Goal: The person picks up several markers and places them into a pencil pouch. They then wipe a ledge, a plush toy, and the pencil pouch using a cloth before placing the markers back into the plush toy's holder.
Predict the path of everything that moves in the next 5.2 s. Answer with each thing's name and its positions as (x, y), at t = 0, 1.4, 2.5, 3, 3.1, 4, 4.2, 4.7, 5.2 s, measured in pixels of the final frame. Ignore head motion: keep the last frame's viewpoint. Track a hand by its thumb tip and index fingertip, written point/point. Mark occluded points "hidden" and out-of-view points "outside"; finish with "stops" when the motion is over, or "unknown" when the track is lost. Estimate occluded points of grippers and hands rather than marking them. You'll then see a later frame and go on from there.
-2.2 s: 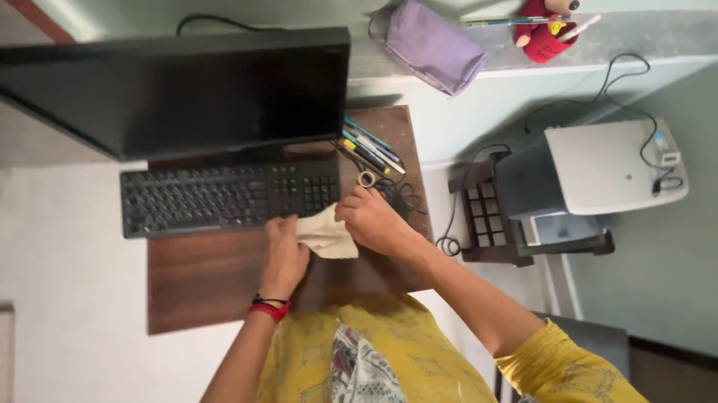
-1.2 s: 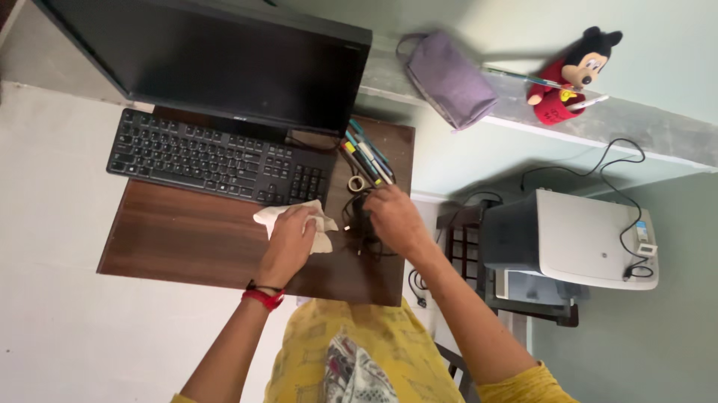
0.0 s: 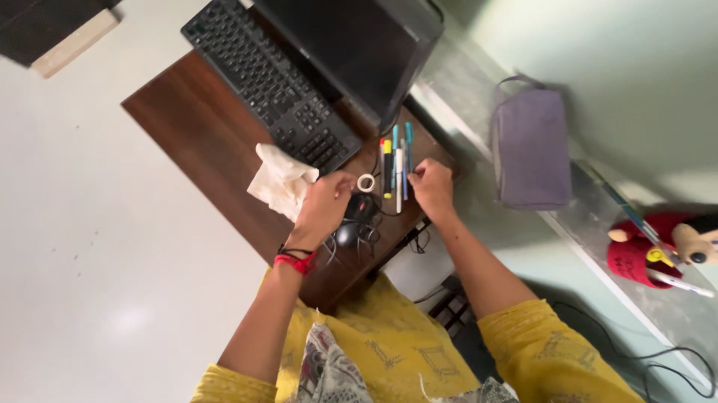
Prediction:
teal pen: (408, 151) (333, 181) (336, 189) (310, 187) (302, 176) (286, 193) (288, 190) (283, 195) (289, 195)
white pen: (399, 179) (399, 179) (364, 173) (350, 177) (340, 166) (327, 187) (331, 185) (339, 188) (350, 187)
blue pen with clear cap: (405, 169) (405, 169) (405, 169) (405, 169) (405, 169) (406, 170) (406, 170) (396, 170) (353, 167)
left hand: (345, 187)/(353, 181) (346, 169)/(351, 173) (357, 170)/(368, 165) (341, 159)/(351, 162) (337, 160)/(345, 162) (311, 166)/(315, 175) (317, 163)/(319, 172) (333, 170)/(342, 165) (343, 169)/(354, 163)
right hand: (408, 174)/(416, 171) (407, 198)/(413, 194) (382, 213)/(383, 202) (368, 209)/(366, 208) (354, 204)/(356, 214) (401, 191)/(413, 192) (402, 194)/(414, 194) (395, 197)/(404, 194) (366, 200)/(368, 189)

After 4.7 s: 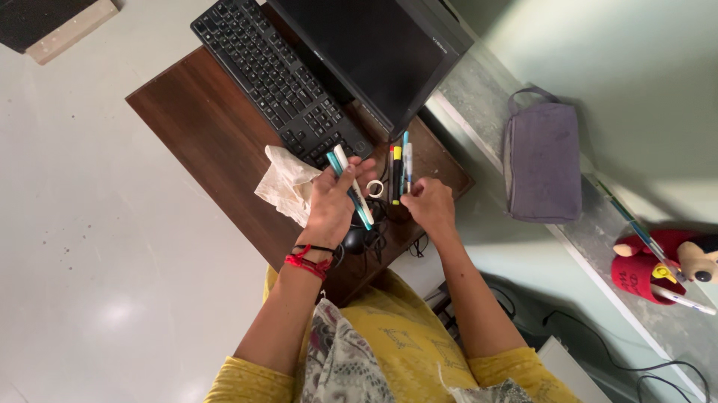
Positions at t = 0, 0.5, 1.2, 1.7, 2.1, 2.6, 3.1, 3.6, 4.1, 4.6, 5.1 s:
teal pen: (349, 190) (356, 190) (350, 197) (350, 199) (350, 197) (363, 193) (366, 190) (356, 187) (346, 190) (349, 189) (360, 196)
white pen: (353, 185) (364, 184) (355, 190) (355, 192) (355, 190) (368, 187) (371, 185) (360, 183) (351, 186) (354, 186) (366, 193)
blue pen with clear cap: (408, 170) (372, 165) (360, 187) (360, 188) (360, 187) (374, 181) (376, 179) (365, 179) (355, 183) (358, 183) (370, 191)
light blue pen: (405, 157) (405, 157) (405, 157) (418, 174) (422, 179) (405, 176) (387, 181) (374, 182) (359, 185) (362, 183) (377, 190)
black and yellow highlighter: (396, 175) (396, 175) (396, 175) (396, 175) (396, 175) (396, 175) (396, 175) (396, 175) (396, 175) (425, 180) hidden
dark pen with red cap: (390, 172) (390, 172) (390, 172) (390, 172) (390, 172) (390, 172) (390, 172) (390, 172) (390, 172) (420, 183) hidden
left hand: (351, 167)/(358, 163) (360, 167)/(370, 161) (351, 169)/(362, 166) (352, 172)/(362, 168) (351, 172)/(360, 167) (368, 169)/(376, 162) (371, 161)/(381, 162) (369, 167)/(369, 167) (358, 172)/(359, 167) (363, 169)/(362, 165) (376, 175)/(376, 174)
right hand: (405, 198)/(414, 195) (380, 198)/(383, 188) (412, 178)/(421, 179) (411, 183)/(424, 188) (420, 182)/(424, 188) (405, 184)/(402, 182) (380, 193)/(384, 189) (397, 174)/(396, 177) (419, 171)/(435, 173) (421, 176)/(434, 180) (426, 166)/(424, 167)

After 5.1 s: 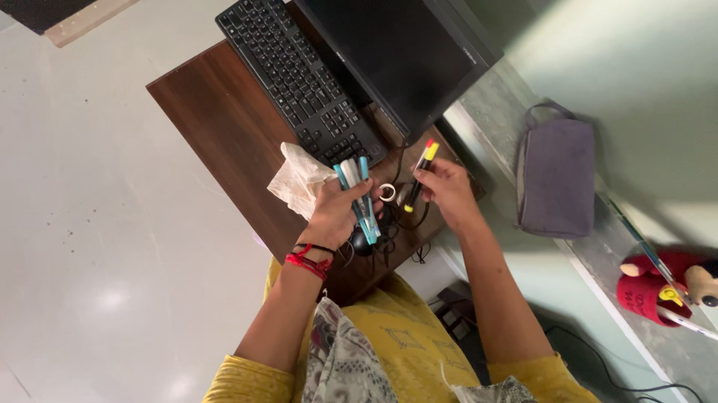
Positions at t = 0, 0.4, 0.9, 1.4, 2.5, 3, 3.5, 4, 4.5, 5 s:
teal pen: (352, 201) (371, 211) (369, 204) (370, 202) (358, 203) (349, 207) (348, 205) hidden hidden hidden
white pen: (358, 198) (378, 208) (375, 202) hidden (357, 194) (341, 188) (335, 184) (322, 171) (323, 183) (310, 182)
blue pen with clear cap: (362, 196) (383, 203) (380, 199) hidden hidden hidden hidden hidden hidden hidden
light blue pen: (369, 195) (390, 201) (388, 200) hidden hidden hidden hidden hidden hidden hidden
black and yellow highlighter: hidden (404, 215) (418, 201) (430, 219) (414, 200) (402, 194) (395, 209) (378, 241) (378, 271) (362, 235)
dark pen with red cap: hidden (394, 240) (394, 248) hidden (421, 206) (413, 200) (407, 214) hidden hidden hidden
purple pencil pouch: (556, 177) (556, 177) (556, 177) (556, 177) (556, 177) (577, 154) (585, 197) (500, 254) (396, 241) (368, 211)
left hand: (368, 180)/(368, 179) (375, 176)/(389, 184) (385, 184)/(387, 179) (365, 168)/(382, 176) (364, 169)/(367, 176) (345, 164)/(347, 169) (346, 161)/(347, 164) (355, 169)/(349, 173) (361, 190)/(351, 188) (350, 188)/(341, 191)
right hand: (416, 171)/(415, 171) (401, 214)/(391, 201) (407, 193)/(412, 171) (372, 199)/(389, 185) (493, 187)/(511, 150) (514, 177)/(515, 158) (571, 190)/(573, 174) (496, 235)/(492, 215) (399, 221)/(392, 200) (365, 214)/(355, 191)

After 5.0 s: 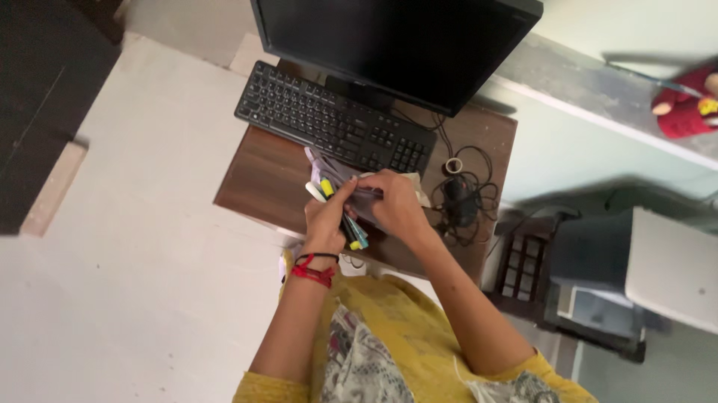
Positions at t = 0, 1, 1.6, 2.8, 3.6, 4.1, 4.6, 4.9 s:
black and yellow highlighter: (340, 214) (336, 222) (332, 220) (332, 210) (329, 207) stops
purple pencil pouch: (357, 193) (369, 196) (379, 199) (373, 198) (371, 196) stops
left hand: (353, 181)/(347, 188) (350, 206)/(347, 206) (352, 201)/(348, 200) (348, 199)/(339, 202) (346, 198)/(330, 196) stops
right hand: (376, 198)/(357, 182) (367, 213)/(367, 203) (360, 200)/(368, 195) (373, 184)/(369, 183) (370, 200)/(368, 183) (357, 196)/(365, 187) (362, 204)/(363, 200) (364, 201)/(361, 201)

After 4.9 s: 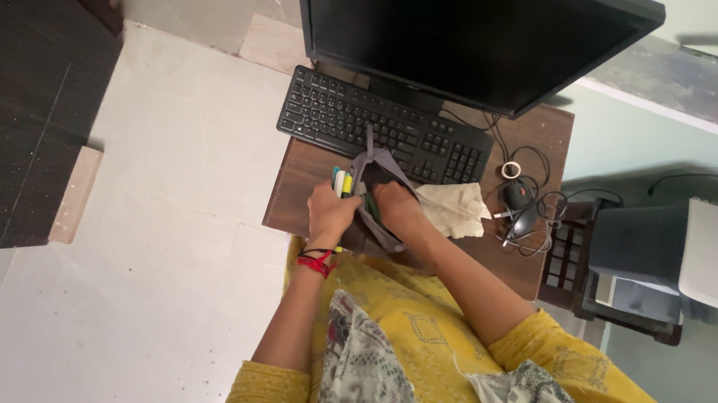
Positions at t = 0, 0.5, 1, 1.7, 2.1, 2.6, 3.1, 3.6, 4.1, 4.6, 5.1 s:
white pen: (340, 182) (340, 182) (369, 179) (371, 185) hidden hidden hidden hidden hidden hidden hidden
black and yellow highlighter: (344, 205) (346, 204) (389, 208) (388, 217) hidden hidden hidden hidden hidden hidden hidden
purple pencil pouch: (384, 201) (385, 207) (388, 210) (376, 207) (379, 207) (374, 222) (363, 230) (365, 226) (373, 228) (372, 225) (370, 220)
small white tape roll: (510, 170) (510, 170) (510, 170) (510, 170) (510, 170) (479, 175) (459, 178) (433, 170) (367, 217) hidden hidden
left hand: (358, 198)/(345, 194) (361, 197)/(343, 190) (393, 183)/(392, 183) (384, 191)/(373, 177) (392, 189)/(390, 182) (370, 194)/(370, 192) (355, 195)/(353, 198) (347, 188)/(352, 196) (336, 183)/(339, 177) (340, 192)/(327, 177) (357, 205)/(351, 222)
right hand: (383, 200)/(380, 200) (387, 202)/(380, 196) (402, 205)/(387, 197) (405, 216)/(388, 202) (412, 209)/(399, 196) (470, 185)/(466, 174) (456, 188)/(460, 183) (431, 171)/(437, 160) (364, 215)/(368, 203) (367, 226)/(371, 207) (375, 201)/(379, 196)

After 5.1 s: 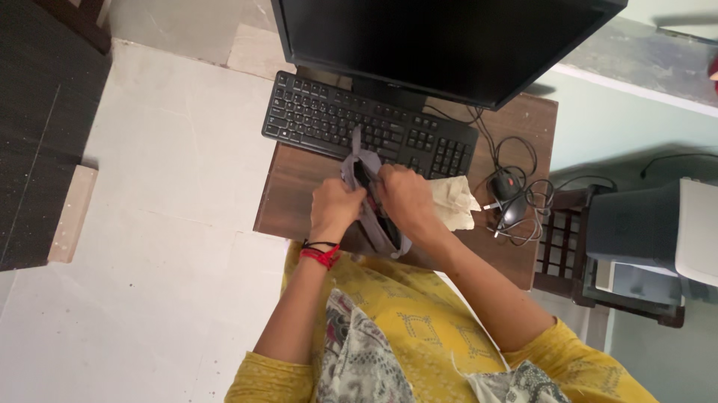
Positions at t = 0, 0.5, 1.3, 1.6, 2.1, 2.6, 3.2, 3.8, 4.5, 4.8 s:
purple pencil pouch: (376, 205) (364, 196) (370, 205) (364, 209) (366, 203) (365, 200) (372, 192) (376, 175) (384, 177) (383, 183)
left hand: (363, 189)/(356, 207) (356, 179)/(352, 182) (368, 191)/(359, 187) (361, 197)/(354, 193) (367, 190)/(357, 185) (374, 209)/(350, 173) (355, 187)/(366, 174) (340, 175)/(336, 156) (334, 177)/(332, 166) (333, 176)/(334, 168)
right hand: (381, 186)/(385, 180) (371, 169)/(376, 156) (647, 277)/outside (653, 272)/outside (542, 212)/(569, 162) (374, 162)/(364, 151) (387, 196)/(373, 173) (410, 170)/(406, 160) (434, 178)/(430, 156) (369, 182)/(366, 164)

